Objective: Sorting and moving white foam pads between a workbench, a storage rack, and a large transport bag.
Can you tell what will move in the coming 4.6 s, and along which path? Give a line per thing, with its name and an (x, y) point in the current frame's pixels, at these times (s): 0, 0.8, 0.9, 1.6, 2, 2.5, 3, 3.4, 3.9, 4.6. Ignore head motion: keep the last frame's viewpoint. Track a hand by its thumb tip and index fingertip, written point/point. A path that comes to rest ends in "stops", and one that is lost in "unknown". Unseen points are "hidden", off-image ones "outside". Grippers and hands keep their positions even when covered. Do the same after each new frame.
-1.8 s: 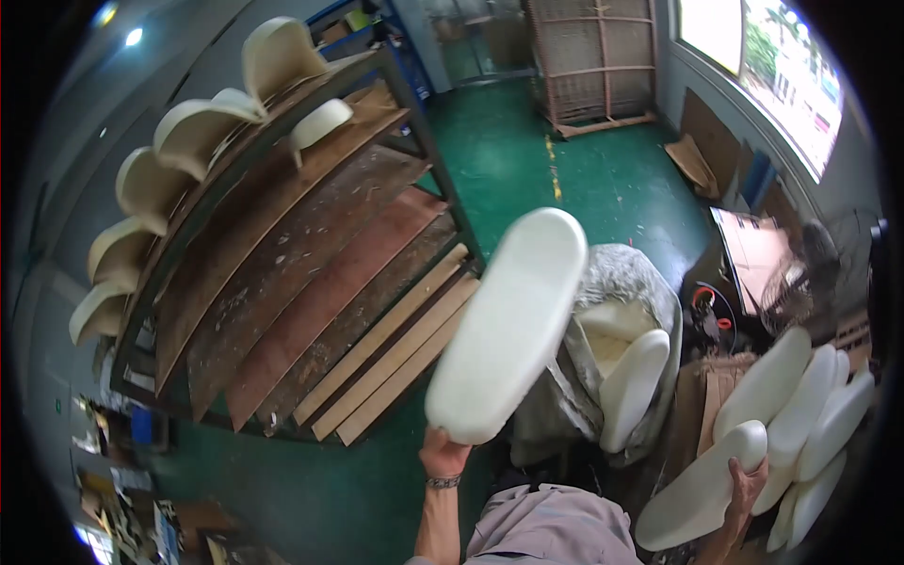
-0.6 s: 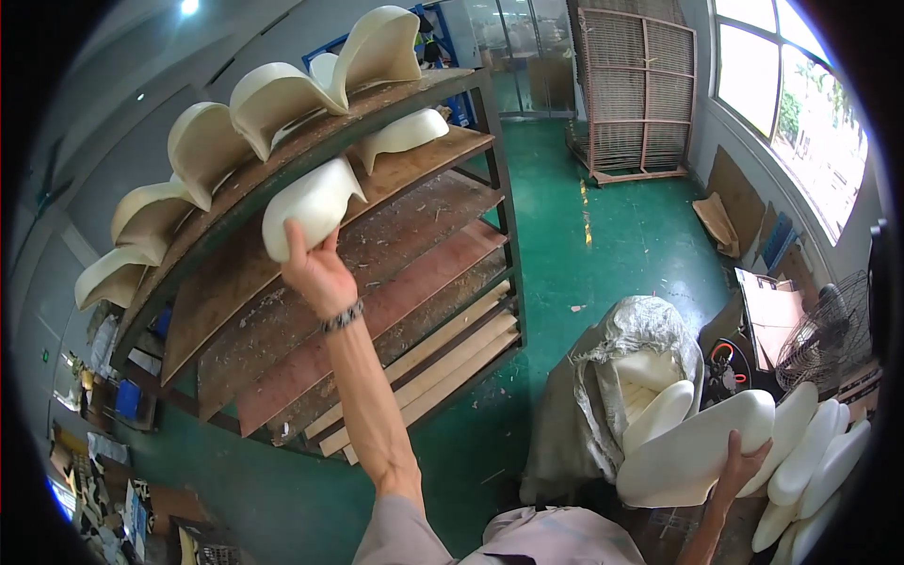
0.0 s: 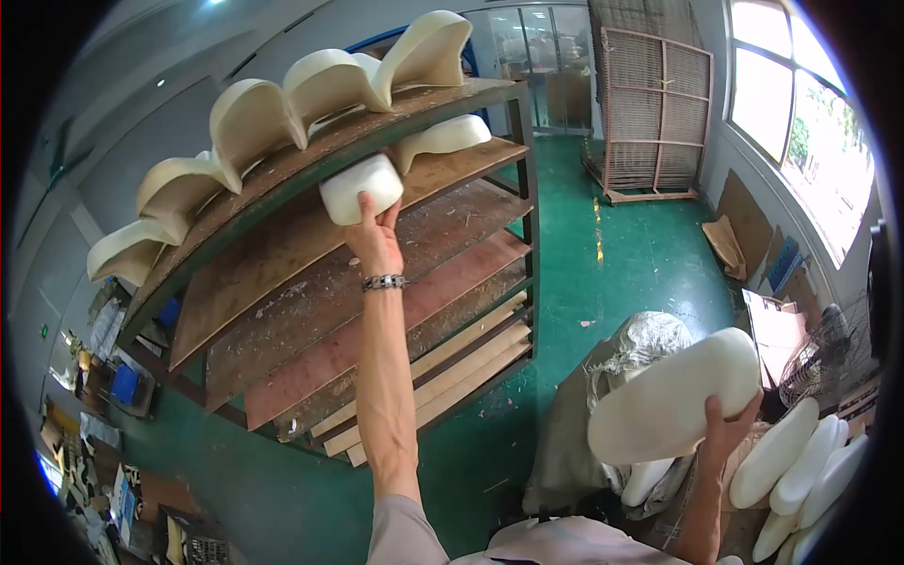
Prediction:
white foam seat pad: (674, 398) (593, 357) (541, 327) (377, 343) (339, 273) (294, 235) hidden hidden hidden hidden
left hand: (363, 194)/(360, 187) (475, 419)/(481, 414) (498, 480)/(514, 443) (323, 388)/(331, 358) (272, 325)/(286, 302) (406, 457)/(410, 451) (464, 435)/(469, 435) (642, 446)/(642, 436) (745, 480)/(745, 472) (724, 420)/(720, 424)
right hand: (713, 396)/(744, 380) (725, 371)/(730, 332) (720, 350)/(712, 306) (532, 367)/(503, 346) (410, 290)/(393, 279) (299, 243)/(298, 240) (553, 492)/(557, 493) (743, 536)/(736, 537) unknown

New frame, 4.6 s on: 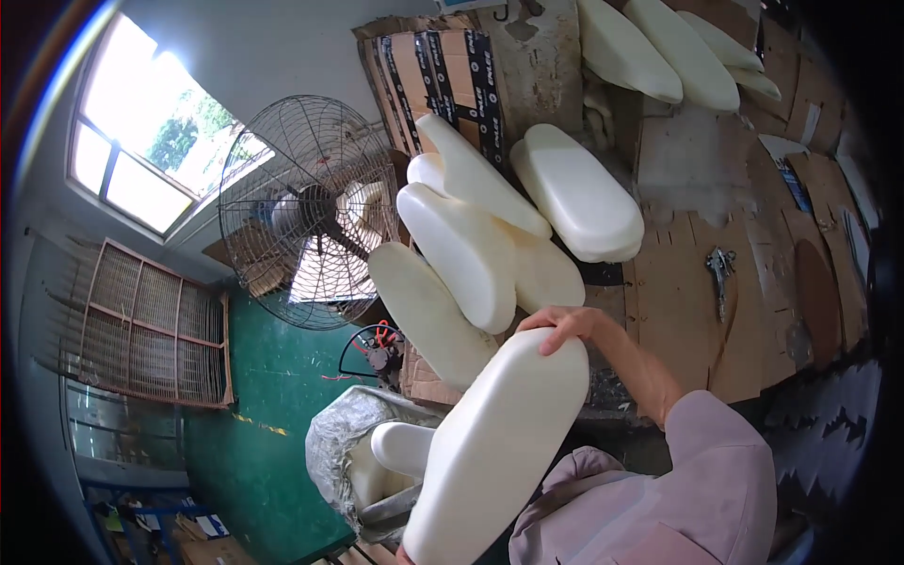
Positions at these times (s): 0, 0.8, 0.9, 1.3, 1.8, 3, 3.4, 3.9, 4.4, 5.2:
white foam seat pad: (497, 445) (434, 504) (432, 525) (431, 534) outside hidden hidden hidden hidden hidden
yellowish foam seat pad: (428, 314) (443, 317) (439, 319) (445, 323) (461, 332) outside outside outside hidden hidden
left hand: (354, 557)/(371, 512) outside outside outside outside unknown
right hand: (543, 354)/(516, 345) (387, 267)/(402, 241) (384, 260)/(402, 239) (395, 275)/(401, 240) (443, 292)/(451, 269) outside outside outside unknown

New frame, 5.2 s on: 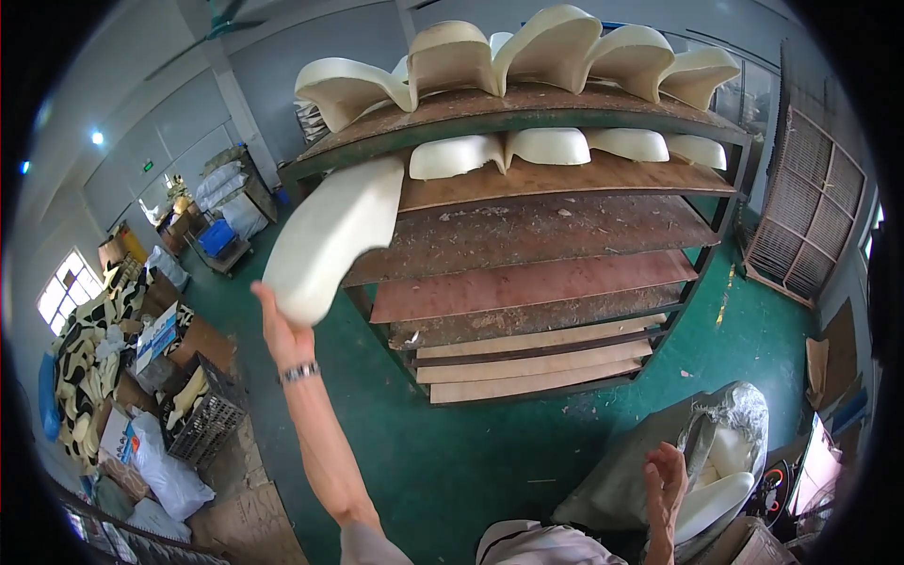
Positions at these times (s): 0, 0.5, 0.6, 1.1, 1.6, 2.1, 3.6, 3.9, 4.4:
yellowish foam seat pad: (332, 237) (354, 181) (368, 186) (358, 181) hidden hidden hidden hidden hidden
left hand: (254, 287)/(278, 268) (297, 177)/(316, 175) (314, 187)/(329, 184) (309, 197)/(331, 184) (507, 457)/(511, 459) (647, 476)/(649, 486) outside unknown
right hand: (653, 466)/(663, 446) (646, 488)/(660, 468) (643, 488)/(658, 468) (629, 497)/(646, 476) (613, 532)/(627, 516) unknown

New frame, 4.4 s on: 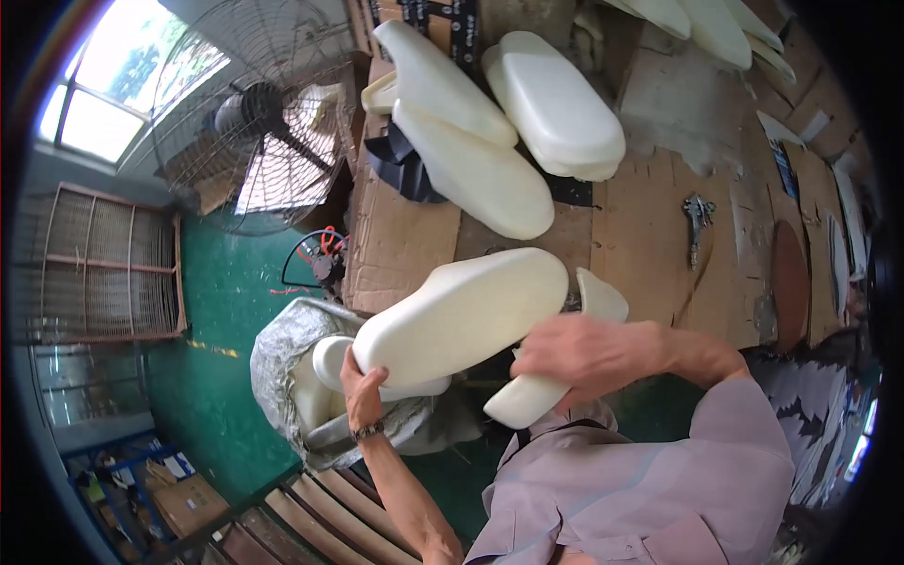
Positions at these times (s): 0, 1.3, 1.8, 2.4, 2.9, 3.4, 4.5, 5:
white foam seat pad: (554, 364) (526, 263) (350, 388) outside outside outside hidden hidden
white foam seat pad: (460, 315) (336, 490) outside outside hidden hidden hidden hidden
left hand: (389, 369)/(374, 342) (417, 512)/(407, 489) outside outside outside outside outside (368, 536)/(368, 525)
right hand: (564, 404)/(525, 371) (569, 250)/(553, 221) (409, 401)/(395, 386) outside outside outside (538, 363)/(536, 361) (498, 191)/(510, 163)

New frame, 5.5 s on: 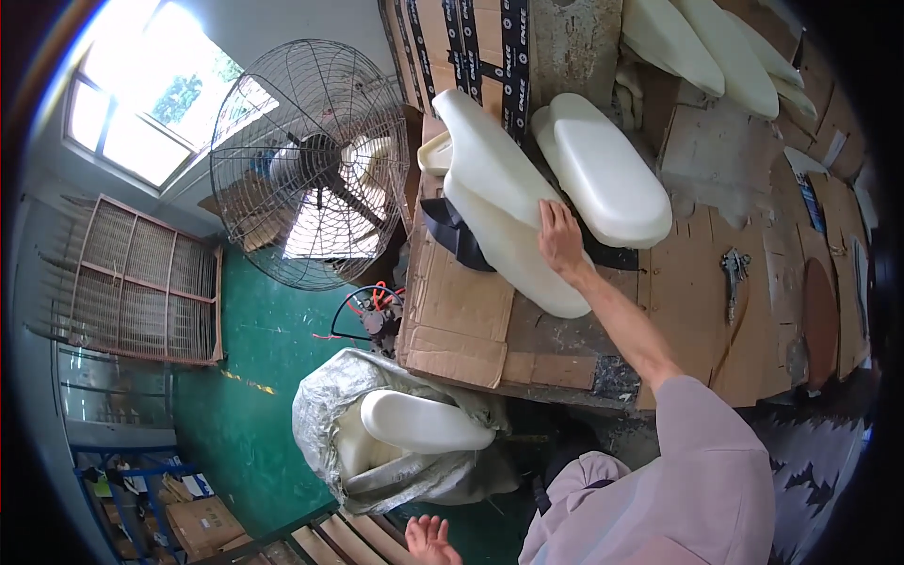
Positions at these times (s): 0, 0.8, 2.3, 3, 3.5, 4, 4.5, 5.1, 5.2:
cream foam seat pad: (511, 251) (527, 290) (493, 451) outside outside outside outside stops
white foam seat pad: (494, 158) (524, 259) (475, 425) (378, 483) outside outside outside outside outside
left hand: (413, 526)/(415, 517) (414, 230)/(427, 231) (501, 492)/(485, 477) outside outside outside outside stops
right hand: (550, 222)/(547, 201) (617, 359)/(621, 334) (546, 419)/(529, 404) (421, 468)/(401, 441) outside/(365, 563) outside outside outside outside

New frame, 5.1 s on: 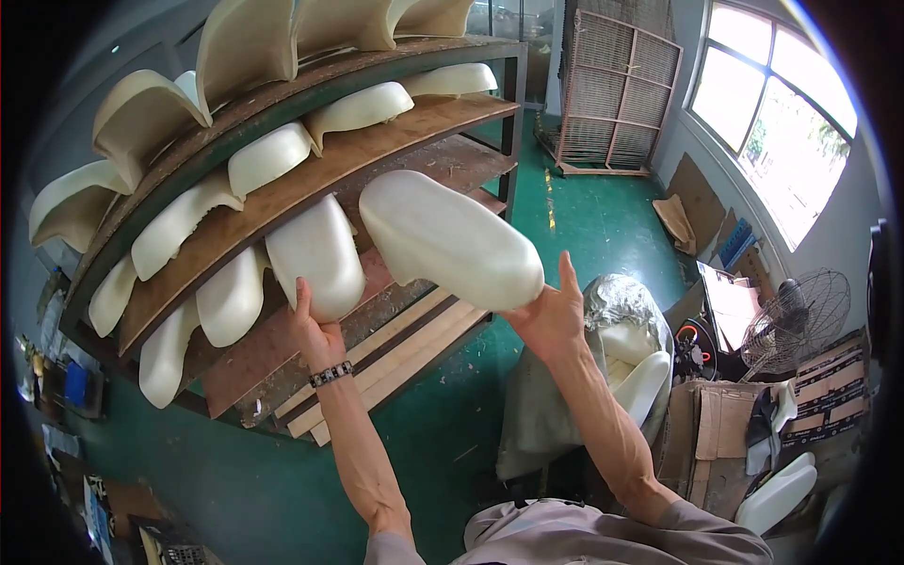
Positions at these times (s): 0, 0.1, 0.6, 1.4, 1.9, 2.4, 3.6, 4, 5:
cream foam seat pad: (316, 258) (318, 257) (310, 249) (324, 233) stops
white foam seat pad: (449, 240) (449, 242) (412, 200) (403, 183) stops
white foam seat pad: (773, 506) (773, 506) (773, 506) (773, 506) (773, 506) (764, 506) (709, 448) (660, 363) (489, 180)
white foam seat pad: (800, 464) (800, 464) (800, 464) (800, 464) (800, 464) (800, 464) (768, 493) (763, 486) (731, 453)
left hand: (299, 281)/(302, 272) (299, 281)/(302, 273) (299, 266)/(295, 259) (441, 406)/(450, 409) (585, 395)/(594, 400) (669, 412)/(661, 409) (712, 425)/(707, 417) (647, 414)/(630, 396) (535, 186)/(488, 191)
right hand: (547, 257)/(514, 254) (540, 250)/(517, 251) (471, 199)/(459, 198) (612, 445)/(603, 451) (761, 487)/(765, 496) (790, 498)/(782, 508) (782, 497)/(782, 498) unknown

